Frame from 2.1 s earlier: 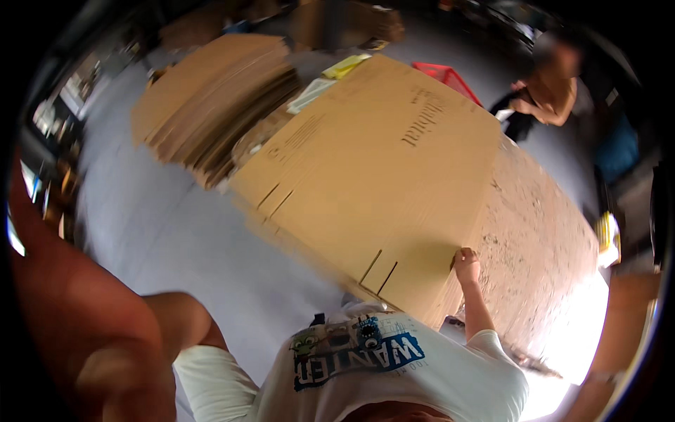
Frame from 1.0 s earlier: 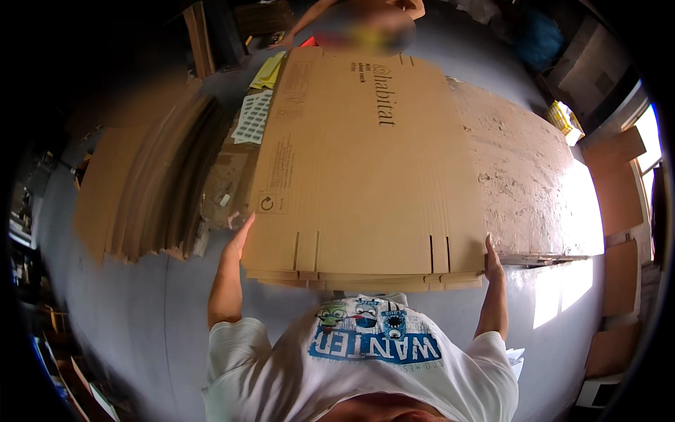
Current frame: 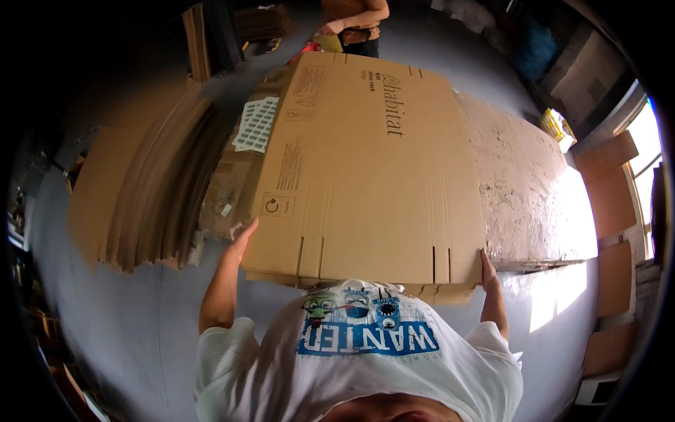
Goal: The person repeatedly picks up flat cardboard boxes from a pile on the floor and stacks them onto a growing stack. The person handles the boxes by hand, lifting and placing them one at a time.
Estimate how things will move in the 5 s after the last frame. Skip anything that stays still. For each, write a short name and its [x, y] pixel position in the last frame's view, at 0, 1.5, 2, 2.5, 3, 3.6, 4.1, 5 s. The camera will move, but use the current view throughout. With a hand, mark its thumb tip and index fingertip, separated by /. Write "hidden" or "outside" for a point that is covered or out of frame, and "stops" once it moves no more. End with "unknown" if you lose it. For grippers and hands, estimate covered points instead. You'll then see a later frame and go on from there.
flat brown Habitat cardboard box: [371, 167] [388, 165] [381, 167] [369, 163] [397, 170] [458, 192] [547, 191] [523, 185]
flat brown Habitat cardboard box: hidden hidden hidden hidden hidden hidden [397, 168] [383, 169]
left hand: [253, 219]/[266, 223] [257, 211]/[248, 214] [257, 208]/[248, 213] [261, 211]/[251, 212] [249, 211]/[241, 210] [263, 211]/[263, 204] [485, 200]/[480, 196] [277, 230]/[251, 227]
right hand: [483, 249]/[473, 252] [482, 232]/[484, 239] [482, 231]/[484, 239] [485, 231]/[490, 235] [475, 232]/[479, 235] [503, 224]/[504, 222] [517, 261]/[527, 234] [476, 251]/[480, 253]

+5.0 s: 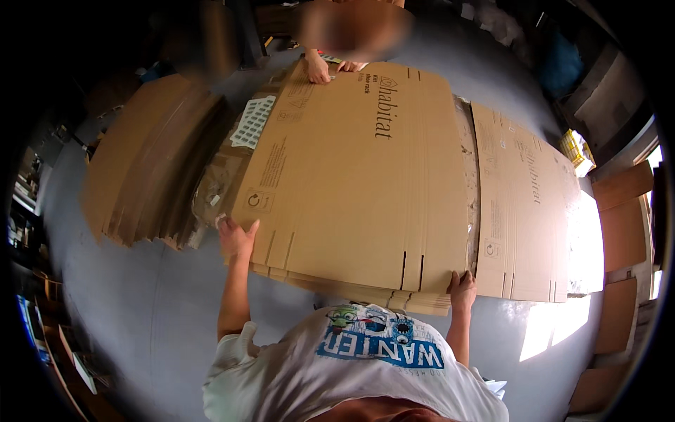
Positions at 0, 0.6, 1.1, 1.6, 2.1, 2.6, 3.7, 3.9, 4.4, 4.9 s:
flat brown Habitat cardboard box: [361, 174] [352, 173] [346, 171] [367, 185] [360, 172] [523, 194] [518, 204] stops
flat brown Habitat cardboard box: hidden hidden hidden hidden hidden [355, 165] [364, 178] [356, 176] stops
left hand: [255, 222]/[231, 217] [251, 220]/[233, 215] [248, 220]/[231, 216] [250, 218]/[234, 213] [228, 201]/[223, 201] [411, 203]/[406, 194] [252, 219]/[235, 214] stops
right hand: [457, 273]/[463, 275] [471, 260]/[471, 270] [471, 262]/[466, 265] [467, 277]/[472, 276] [482, 279]/[480, 272] [572, 289]/[567, 279] [467, 276]/[474, 274] [457, 270]/[465, 272] [476, 262]/[478, 263] [457, 274]/[450, 268]

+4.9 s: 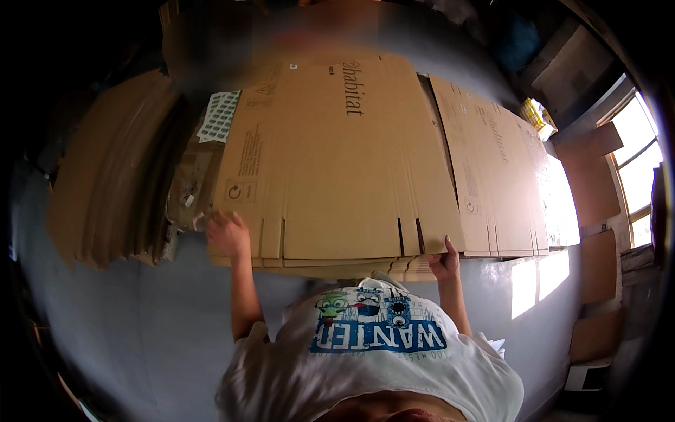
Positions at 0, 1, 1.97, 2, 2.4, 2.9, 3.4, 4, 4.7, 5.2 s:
flat brown Habitat cardboard box: [337, 153] [493, 164] [494, 168] [492, 168] [492, 168] [492, 168] [492, 168] [492, 168] [492, 168] hidden
flat brown Habitat cardboard box: hidden [385, 144] [385, 144] [385, 144] [338, 155] [331, 156] [342, 151] [345, 149] [498, 174] [507, 180]
left hand: [232, 216]/[217, 214] [397, 183]/[391, 171] [295, 198]/[287, 190] [272, 203]/[262, 195] [231, 222]/[214, 219] [229, 221]/[214, 218] [229, 219]/[214, 216] [221, 211]/[207, 209] [395, 183]/[386, 174] [464, 213]/[453, 201]
right hand: [448, 237]/[440, 233] [552, 245]/[543, 235] [481, 246]/[480, 250] [479, 246]/[479, 248] [450, 234]/[456, 238] [462, 239]/[451, 234] [439, 241]/[431, 238] [445, 238]/[437, 234] [543, 247]/[531, 235] [485, 241]/[480, 246]

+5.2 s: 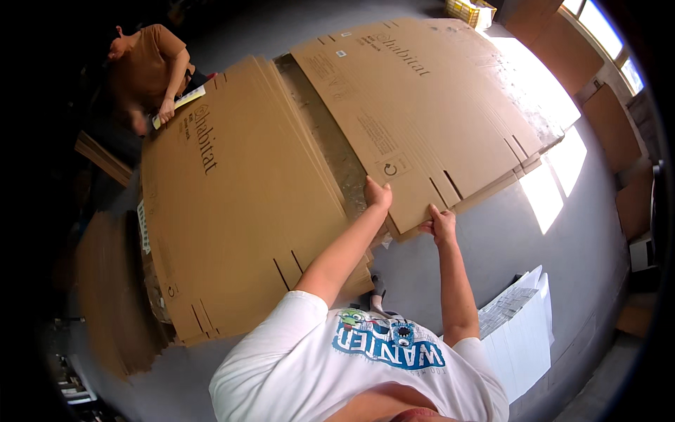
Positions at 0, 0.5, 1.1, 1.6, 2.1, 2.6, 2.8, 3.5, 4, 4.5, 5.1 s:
flat brown Habitat cardboard box: [417, 111] [392, 113] [392, 113] [392, 113] [392, 113] [392, 113] hidden hidden hidden hidden hidden
flat brown Habitat cardboard box: [237, 200] [237, 200] [251, 198] [242, 210] [251, 220] [249, 220] [278, 211] [402, 227] [398, 112] stops
flat brown Habitat cardboard box: hidden hidden hidden hidden hidden hidden hidden [243, 264] [243, 264] [243, 264] [218, 217]
left hand: [385, 184]/[367, 176] [201, 281]/[192, 278] [185, 316]/[174, 322] [185, 314]/[177, 319] [176, 314]/[171, 316] [172, 301]/[172, 298] [195, 284]/[196, 281] [349, 219]/[350, 213] [275, 349]/[286, 351] [265, 351]/[264, 346] [186, 309]/[172, 313]
right hand: [428, 203]/[426, 211] [414, 224]/[416, 233] [369, 223]/[371, 225] [348, 246]/[338, 248] [344, 251]/[337, 251] [345, 242]/[338, 238] [446, 197]/[431, 188] [436, 212]/[437, 219] [377, 302]/[381, 314] [370, 314]/[372, 317] [361, 241]/[376, 231]

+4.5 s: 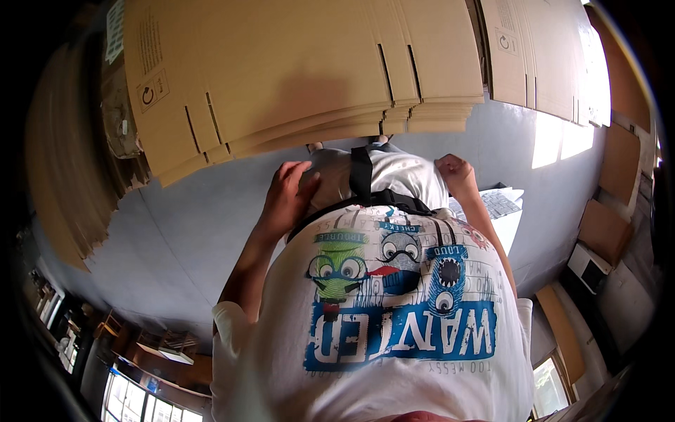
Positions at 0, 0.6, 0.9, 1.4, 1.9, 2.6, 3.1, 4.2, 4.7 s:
flat brown Habitat cardboard box: [295, 47] outside outside outside outside outside outside outside outside
left hand: [312, 178]/[308, 169] [168, 116]/[143, 128] [161, 118]/[146, 127] [152, 123]/[141, 128] [365, 79]/[368, 64] [338, 163]/[335, 165] [280, 206]/[278, 201] [162, 127]/[144, 138] [165, 126]/[146, 139]
right hand: [445, 157]/[444, 161] [475, 79]/[482, 78] [488, 74]/[484, 82] [479, 79]/[475, 84] [500, 103]/[512, 100] [434, 152]/[429, 164] [365, 154]/[374, 157] [459, 59]/[470, 54] [466, 43]/[474, 51]

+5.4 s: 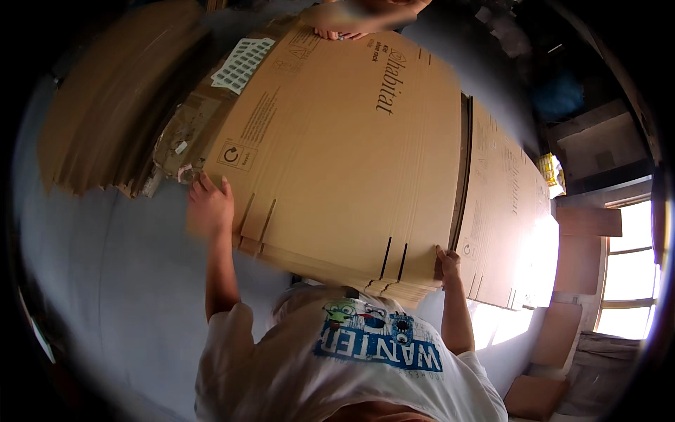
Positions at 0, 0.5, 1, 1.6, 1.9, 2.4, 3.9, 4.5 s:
flat brown Habitat cardboard box: [348, 153] [346, 146] [345, 138] [359, 153] [369, 154] [489, 215] [501, 212] [501, 212]
flat brown Habitat cardboard box: hidden hidden hidden hidden hidden [384, 153] [351, 139] [344, 139]
left hand: [221, 179]/[203, 173] [218, 181]/[202, 173] [212, 181]/[197, 174] [208, 156]/[196, 157] [198, 144]/[187, 145] [417, 208]/[410, 199] [213, 178]/[199, 175] [208, 163]/[195, 168]
right hand: [438, 245]/[439, 252] [434, 246]/[437, 255] [432, 244]/[436, 252] [451, 245]/[448, 252] [466, 240]/[461, 238] [537, 284]/[546, 282] [436, 254]/[440, 259] [442, 251]/[448, 261]

